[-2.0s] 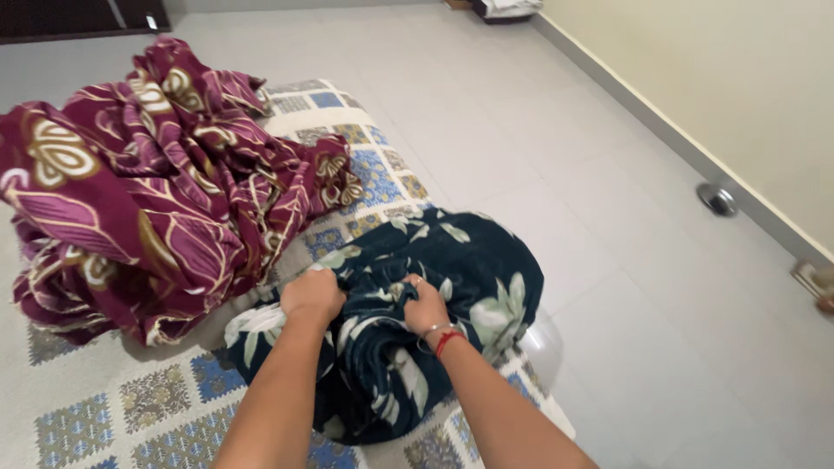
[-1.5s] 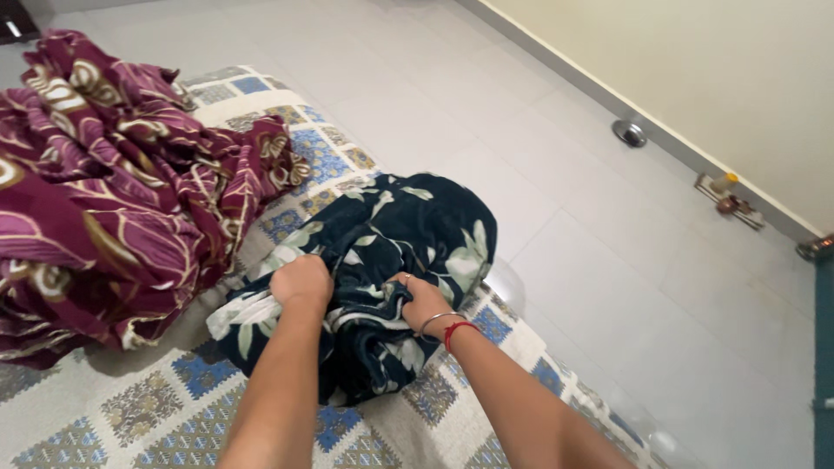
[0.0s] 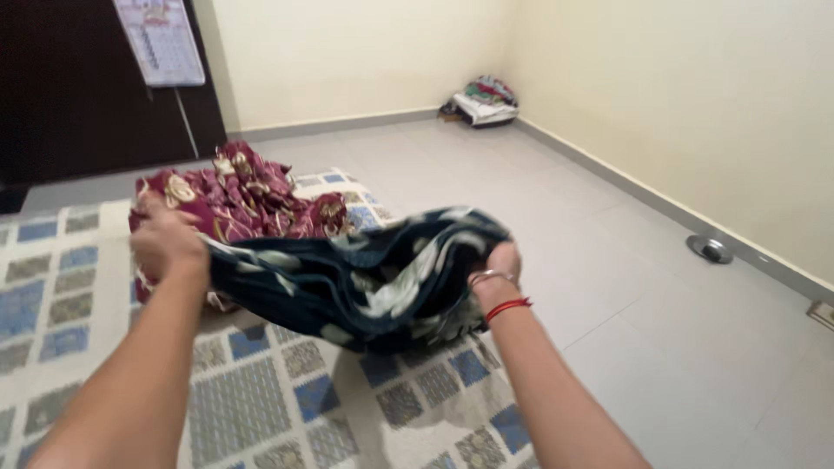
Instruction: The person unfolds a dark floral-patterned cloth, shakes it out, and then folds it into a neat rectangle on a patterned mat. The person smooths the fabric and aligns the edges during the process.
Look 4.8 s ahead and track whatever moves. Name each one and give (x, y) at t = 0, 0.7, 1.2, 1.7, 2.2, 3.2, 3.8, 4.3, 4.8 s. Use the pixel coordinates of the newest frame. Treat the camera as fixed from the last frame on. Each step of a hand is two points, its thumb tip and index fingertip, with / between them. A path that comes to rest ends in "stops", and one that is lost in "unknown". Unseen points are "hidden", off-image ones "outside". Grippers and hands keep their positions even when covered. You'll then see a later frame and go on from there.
dark teal floral blanket: (365, 284) (272, 401) (254, 403) (274, 385) (313, 404) (347, 436) (316, 447) (349, 392) (365, 383)
left hand: (143, 191)/(196, 227) outside/(22, 398) (288, 401)/(270, 313) (175, 435)/(196, 406) outside (150, 452)/outside (385, 368)/(362, 345) (449, 335)/(434, 328) (469, 365)/(444, 327)
right hand: (494, 228)/(484, 217) (427, 326)/(416, 323) (335, 339)/(328, 329) (377, 392)/(354, 307) (410, 441)/(408, 421) (343, 419)/(351, 389) (432, 355)/(443, 324) (523, 311)/(529, 321) (546, 368)/(551, 368)

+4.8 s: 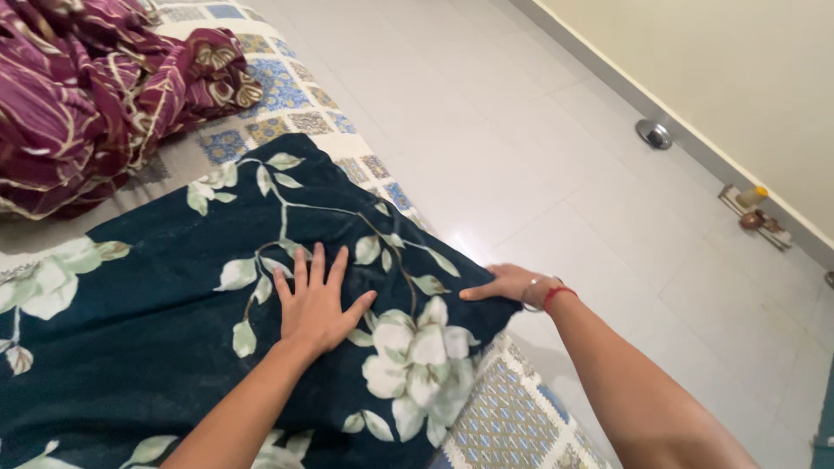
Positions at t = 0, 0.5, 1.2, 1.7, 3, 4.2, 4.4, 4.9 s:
dark teal floral blanket: (235, 326) (255, 320) (283, 318) (271, 328) (263, 328) (272, 329) (282, 327) (297, 321)
left hand: (372, 299)/(343, 251) (402, 310)/(381, 278) (351, 210)/(315, 194) (299, 194)/(285, 201) (295, 232)/(264, 191) (281, 158)/(250, 158) (324, 205)/(288, 183) (361, 252)/(330, 229)
right hand: (465, 298)/(472, 293) (500, 328)/(512, 315) (417, 288)/(415, 264) (462, 355)/(456, 345) (398, 279)/(418, 265) (387, 265)/(408, 254) (435, 270)/(432, 285) (513, 333)/(505, 337)

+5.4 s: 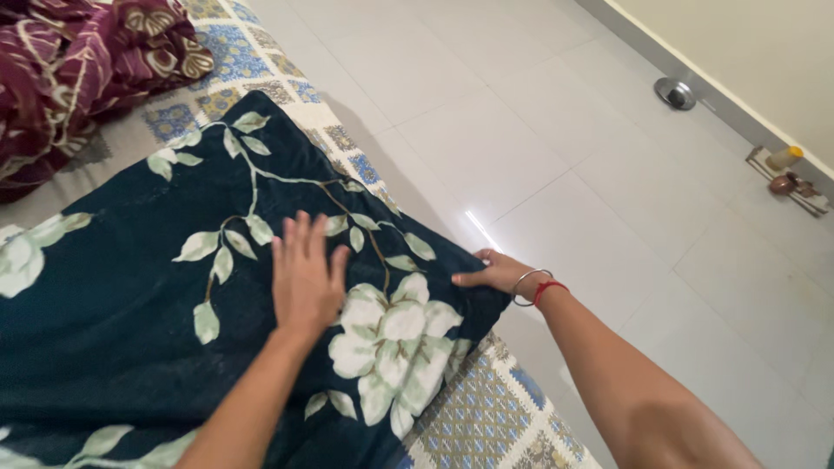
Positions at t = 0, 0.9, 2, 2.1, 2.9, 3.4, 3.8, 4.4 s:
dark teal floral blanket: (228, 300) (149, 356) outside outside outside outside outside outside
left hand: (341, 252)/(318, 219) (320, 303)/(286, 252) outside outside outside outside outside outside
right hand: (455, 284)/(467, 268) (432, 261)/(420, 204) outside outside outside outside outside outside

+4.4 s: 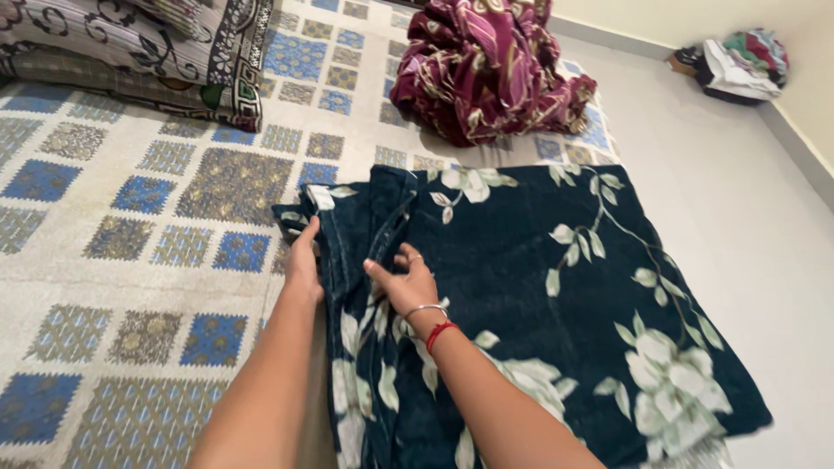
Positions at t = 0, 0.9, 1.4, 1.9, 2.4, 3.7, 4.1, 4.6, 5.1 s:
dark teal floral blanket: (515, 306) (518, 261) (516, 270) (526, 295) (545, 316) (532, 285) (527, 277) (525, 273) (532, 276)
left hand: (314, 221)/(328, 229) (348, 236)/(315, 210) (366, 290)/(355, 244) (345, 363)/(360, 351) (394, 362)/(383, 351) (336, 252)/(315, 246) (364, 223)/(337, 224) (332, 223)/(322, 227) (335, 227)/(322, 219)
right hand: (370, 264)/(408, 248) (355, 262)/(375, 204) (367, 295)/(377, 210) (407, 342)/(426, 264) (449, 341)/(463, 292) (405, 271)/(432, 259) (375, 250)/(400, 199) (405, 227)/(415, 214) (423, 223)/(423, 227)

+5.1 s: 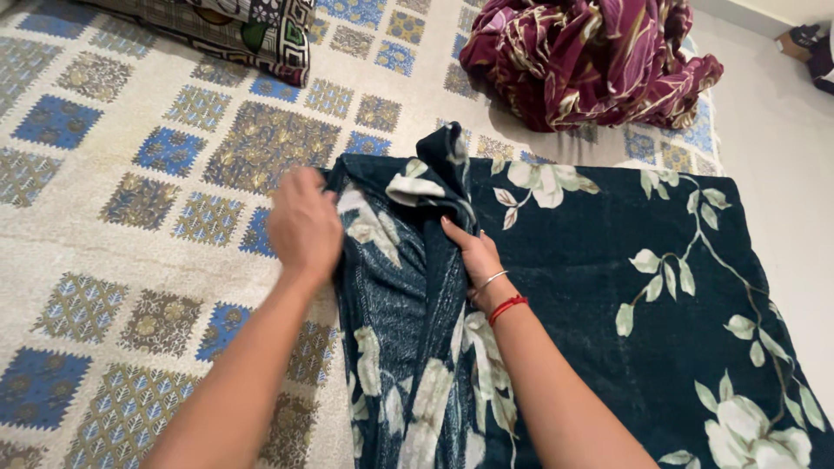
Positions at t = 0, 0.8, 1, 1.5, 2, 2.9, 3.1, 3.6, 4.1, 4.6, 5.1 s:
dark teal floral blanket: (567, 319) (570, 356) (556, 354) (561, 370) (551, 386) (577, 381) (553, 372) (545, 392) (540, 389) (555, 383) (565, 396)
left hand: (333, 206)/(319, 193) (408, 287)/(396, 265) (441, 322)/(459, 275) (335, 328)/(345, 338) outside/(408, 426) outside outside/(406, 460) outside outside outside (346, 321)/(338, 315)
right hand: (443, 221)/(442, 224) (496, 300)/(510, 261) (511, 323)/(518, 296) (553, 311)/(557, 294) (415, 381)/(514, 301) outside outside outside outside outside (326, 435)/(369, 439)

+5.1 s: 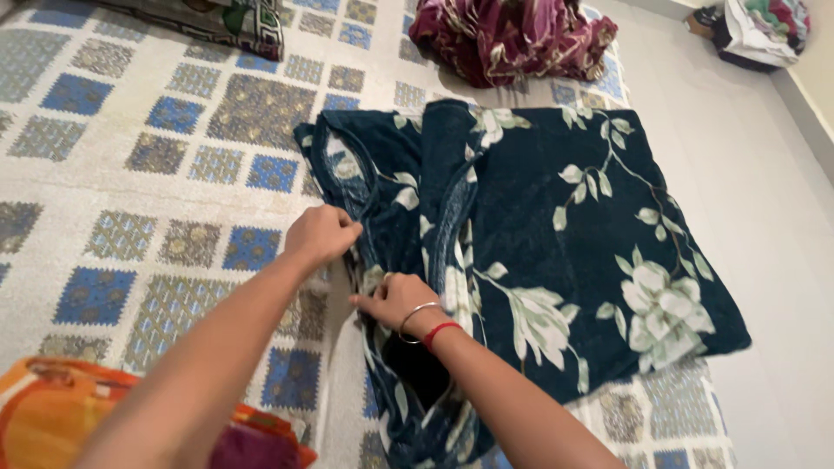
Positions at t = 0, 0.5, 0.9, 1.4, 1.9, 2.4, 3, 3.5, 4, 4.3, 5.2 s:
dark teal floral blanket: (521, 254) (511, 227) (508, 218) (506, 226) (499, 228) (504, 229) (508, 237) (510, 246) (510, 258) (515, 245) (517, 239)
left hand: (358, 227)/(350, 228) (374, 161)/(352, 166) (349, 155)/(319, 137) (347, 145)/(334, 143) (318, 151)/(309, 126) (389, 148)/(375, 136) (447, 201)/(437, 190) (390, 221)/(347, 205) (375, 235)/(368, 237) (370, 219)/(357, 216) (375, 164)/(359, 165)
right hand: (354, 303)/(386, 310) (352, 221)/(364, 216) (351, 228)/(367, 210) (365, 227)/(373, 200) (345, 263)/(352, 220) (413, 206)/(422, 192) (454, 246)/(449, 230) (430, 269)/(452, 266) (371, 321)/(405, 282) (402, 328)/(411, 311) (373, 237)/(388, 226)

